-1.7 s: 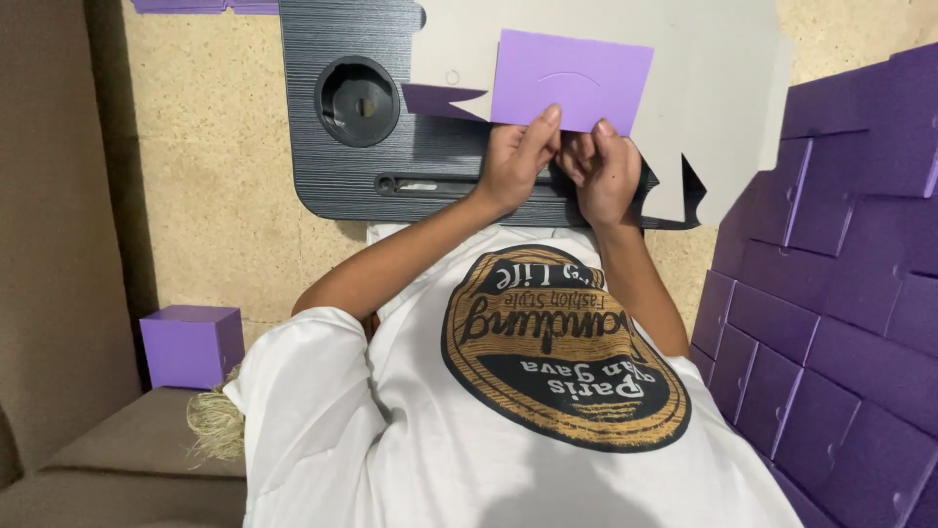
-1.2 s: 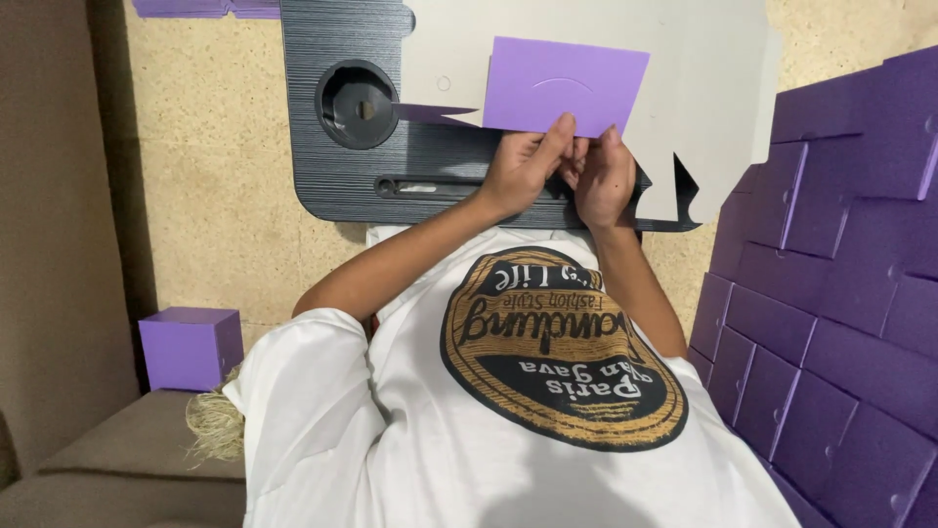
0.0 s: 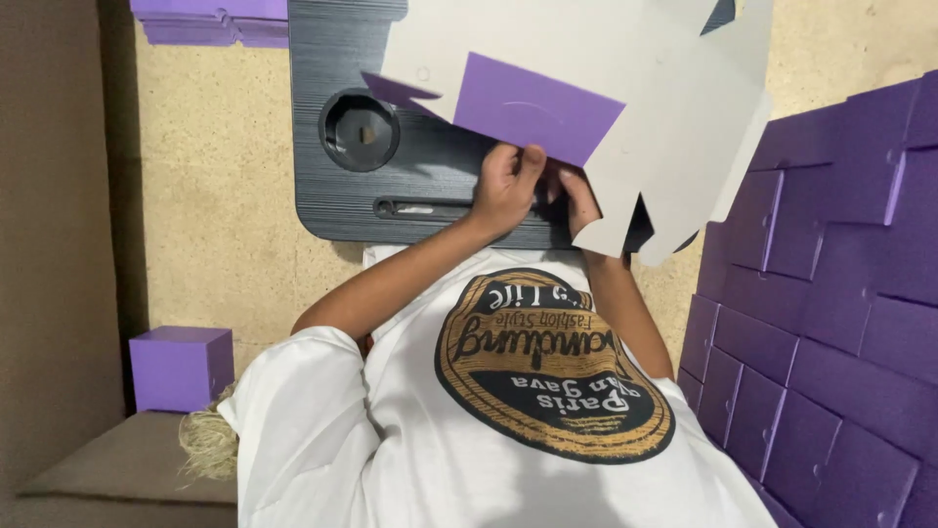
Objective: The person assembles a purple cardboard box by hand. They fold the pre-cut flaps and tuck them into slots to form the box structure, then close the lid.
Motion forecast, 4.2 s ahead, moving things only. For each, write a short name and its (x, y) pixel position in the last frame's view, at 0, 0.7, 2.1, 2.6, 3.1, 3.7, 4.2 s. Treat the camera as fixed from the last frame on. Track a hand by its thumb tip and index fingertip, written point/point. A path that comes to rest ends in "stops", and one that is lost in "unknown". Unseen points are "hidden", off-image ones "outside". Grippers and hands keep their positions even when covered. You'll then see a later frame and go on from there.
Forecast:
purple and grey die-cut cardboard box blank: (601, 73) (579, 84) (582, 77) (585, 77) (602, 86) (559, 77) (532, 84)
left hand: (535, 148)/(544, 166) (503, 143)/(516, 160) (584, 174)/(569, 194) (589, 169)/(567, 172) (559, 170)/(554, 143) (549, 170)/(546, 160) (575, 164)/(574, 169)
right hand: (571, 163)/(561, 194) (578, 157)/(560, 180) (594, 154)/(568, 188) (601, 165)/(577, 189) (596, 163)/(581, 159) (594, 151)/(563, 188) (590, 158)/(576, 191)

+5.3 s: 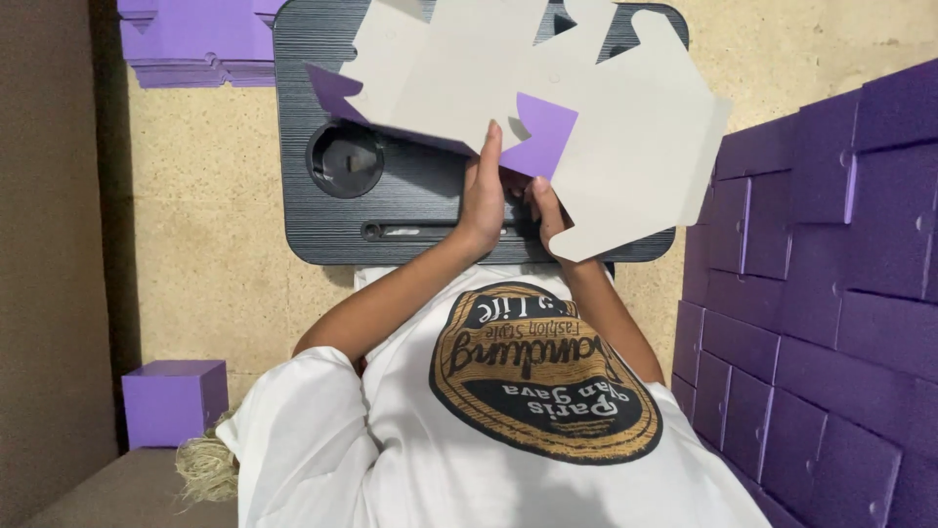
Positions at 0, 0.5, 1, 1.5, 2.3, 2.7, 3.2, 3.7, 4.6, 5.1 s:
purple and grey die-cut cardboard box blank: (528, 100) (498, 97) (502, 109) (494, 121) (482, 100) (486, 100) (476, 94) (477, 93) (448, 93) (457, 83)
left hand: (501, 125)/(531, 157) (504, 135)/(512, 143) (515, 159)/(510, 153) (537, 259)/(542, 157) (560, 226)/(548, 162) (563, 208)/(548, 167) (566, 185)/(550, 174) (548, 168)/(553, 195) (536, 165)/(543, 192) (555, 168)/(554, 199)
right hand: (535, 175)/(529, 204) (562, 180)/(533, 198) (617, 163)/(574, 174) (605, 160)/(586, 184) (570, 168)/(546, 199) (560, 174)/(558, 197) (565, 181)/(544, 199) (556, 182)/(546, 205) (575, 176)/(557, 197) (576, 172)/(560, 197)

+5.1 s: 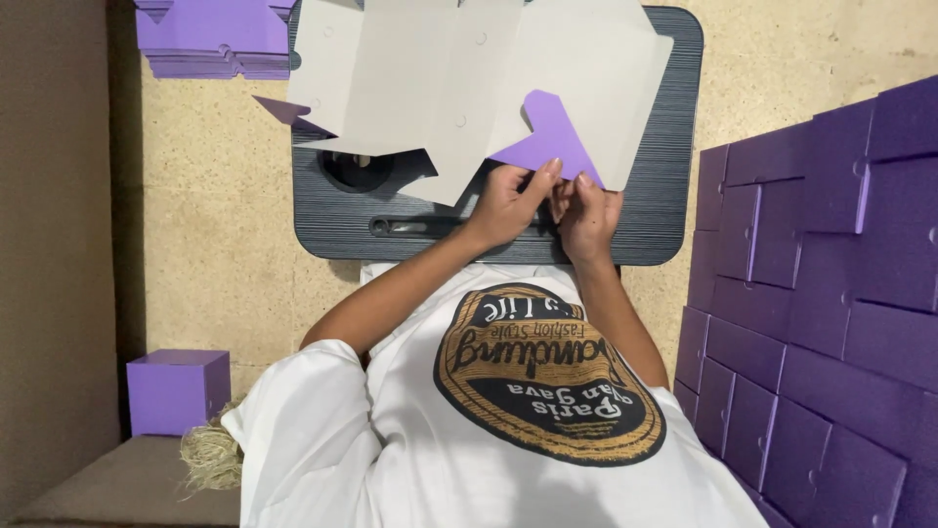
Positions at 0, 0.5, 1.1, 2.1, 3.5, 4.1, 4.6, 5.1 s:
purple and grey die-cut cardboard box blank: (466, 81) (455, 83) (484, 56) (557, 80) (669, 81) (657, 115) stops
left hand: (563, 168)/(560, 199) (555, 163)/(550, 195) (488, 107)/(549, 133) (474, 127)/(489, 127) (521, 191)/(521, 159) (530, 148)/(532, 169) (544, 157)/(543, 178) (536, 156)/(535, 182)
right hand: (583, 173)/(566, 198) (597, 176)/(576, 208) (567, 190)/(549, 220) (544, 202)/(539, 216) (557, 167)/(549, 185) (556, 160)/(547, 190) (552, 156)/(540, 178) (561, 160)/(546, 195)

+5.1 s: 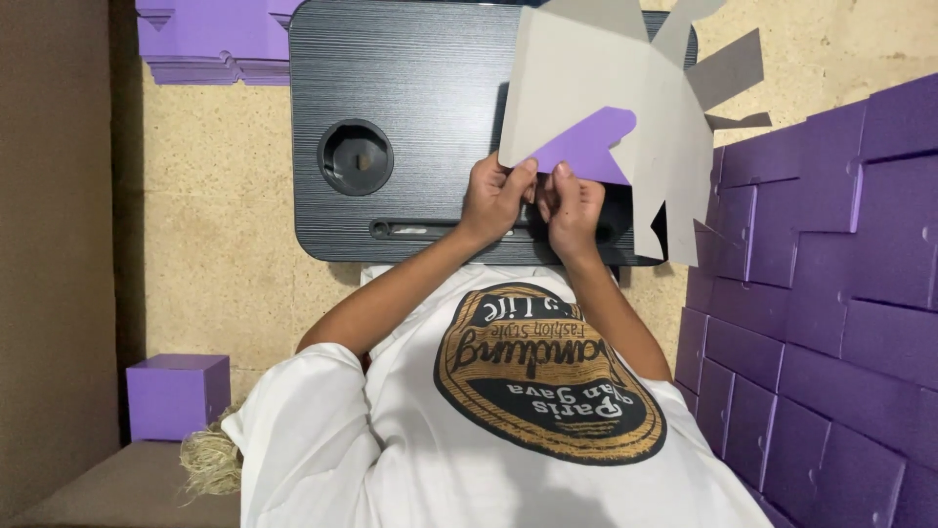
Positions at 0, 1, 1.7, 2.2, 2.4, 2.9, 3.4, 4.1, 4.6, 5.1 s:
purple and grey die-cut cardboard box blank: (657, 120) (637, 109) (621, 100) (616, 99) (609, 104) (603, 100) (606, 100) (609, 91) (610, 97) (580, 106)
left hand: (536, 159)/(535, 185) (538, 161)/(541, 195) (546, 158)/(547, 196) (543, 161)/(545, 196) (557, 158)/(556, 195) (523, 158)/(530, 191) (535, 172)/(536, 206) (462, 110)/(538, 147) (525, 212)/(534, 176) (563, 177)/(556, 210)
right hand: (561, 163)/(546, 198) (564, 165)/(551, 196) (573, 161)/(556, 183) (585, 164)/(560, 188) (577, 164)/(556, 190) (577, 176)/(535, 198) (602, 174)/(586, 175) (585, 169)/(559, 188) (597, 165)/(569, 183) (574, 164)/(554, 197)

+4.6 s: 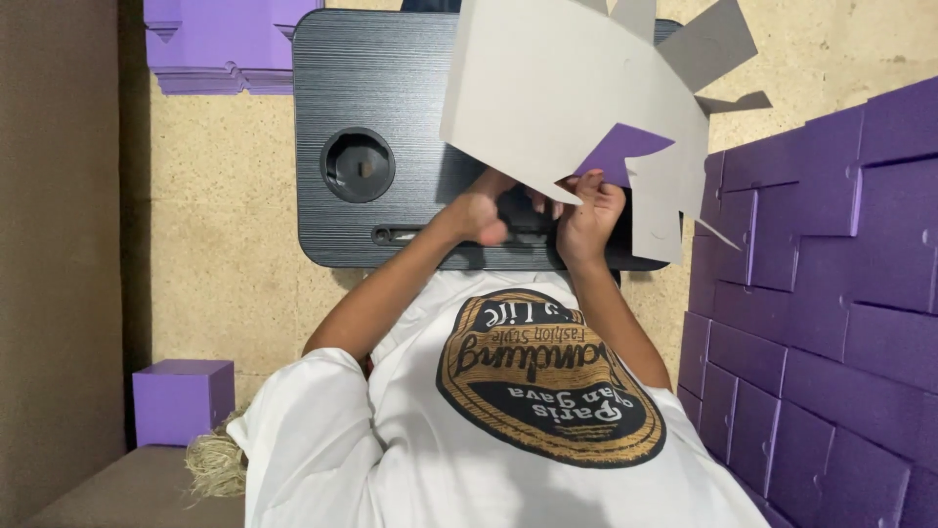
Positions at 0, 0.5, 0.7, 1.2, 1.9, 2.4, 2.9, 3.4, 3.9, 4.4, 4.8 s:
purple and grey die-cut cardboard box blank: (608, 103) (578, 112) (561, 110) (555, 114) (533, 105) (550, 110) (557, 108) (539, 101) (537, 112) stops
left hand: (525, 217)/(534, 180) (562, 181)/(556, 215) (563, 176)/(554, 213) (539, 185)/(534, 196) (529, 167)/(532, 199) (505, 148)/(524, 194) (500, 124)/(530, 166) (476, 136)/(499, 149) (506, 157)/(512, 169) (513, 154)/(518, 191) (487, 165)/(509, 175)
right hand: (596, 169)/(568, 187) (572, 169)/(553, 202) (560, 171)/(542, 208) (568, 177)/(549, 203) (571, 169)/(543, 193) (560, 162)/(535, 188) (549, 158)/(523, 177) (560, 164)/(523, 170) (569, 160)/(537, 162) (587, 144)/(563, 178) (565, 149)/(553, 193)

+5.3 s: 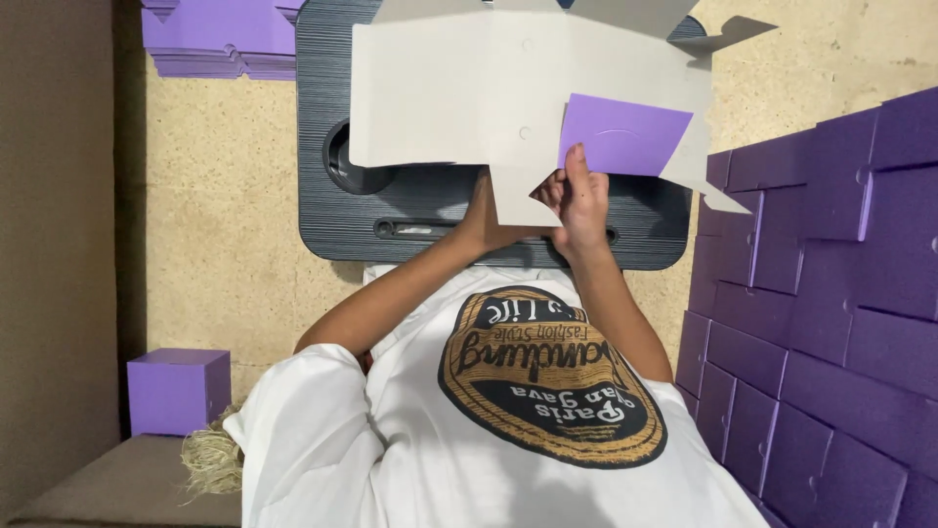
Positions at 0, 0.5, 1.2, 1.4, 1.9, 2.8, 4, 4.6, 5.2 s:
purple and grey die-cut cardboard box blank: (542, 91) (527, 104) (542, 100) (520, 109) (530, 102) (510, 101) (512, 94) (503, 87) (501, 80)
left hand: (532, 170)/(542, 173) (554, 165)/(544, 203) (553, 175)/(553, 187) (542, 166)/(549, 207) (554, 163)/(554, 183) (555, 178)/(562, 194) (538, 168)/(539, 186) (492, 111)/(535, 132) (504, 109)/(521, 125)
right hand: (575, 149)/(556, 182) (583, 162)/(538, 203) (556, 174)/(542, 207) (556, 178)/(538, 204) (563, 172)/(554, 204) (566, 172)/(548, 199) (592, 181)/(564, 203) (592, 177)/(559, 195) (580, 183)/(529, 192)

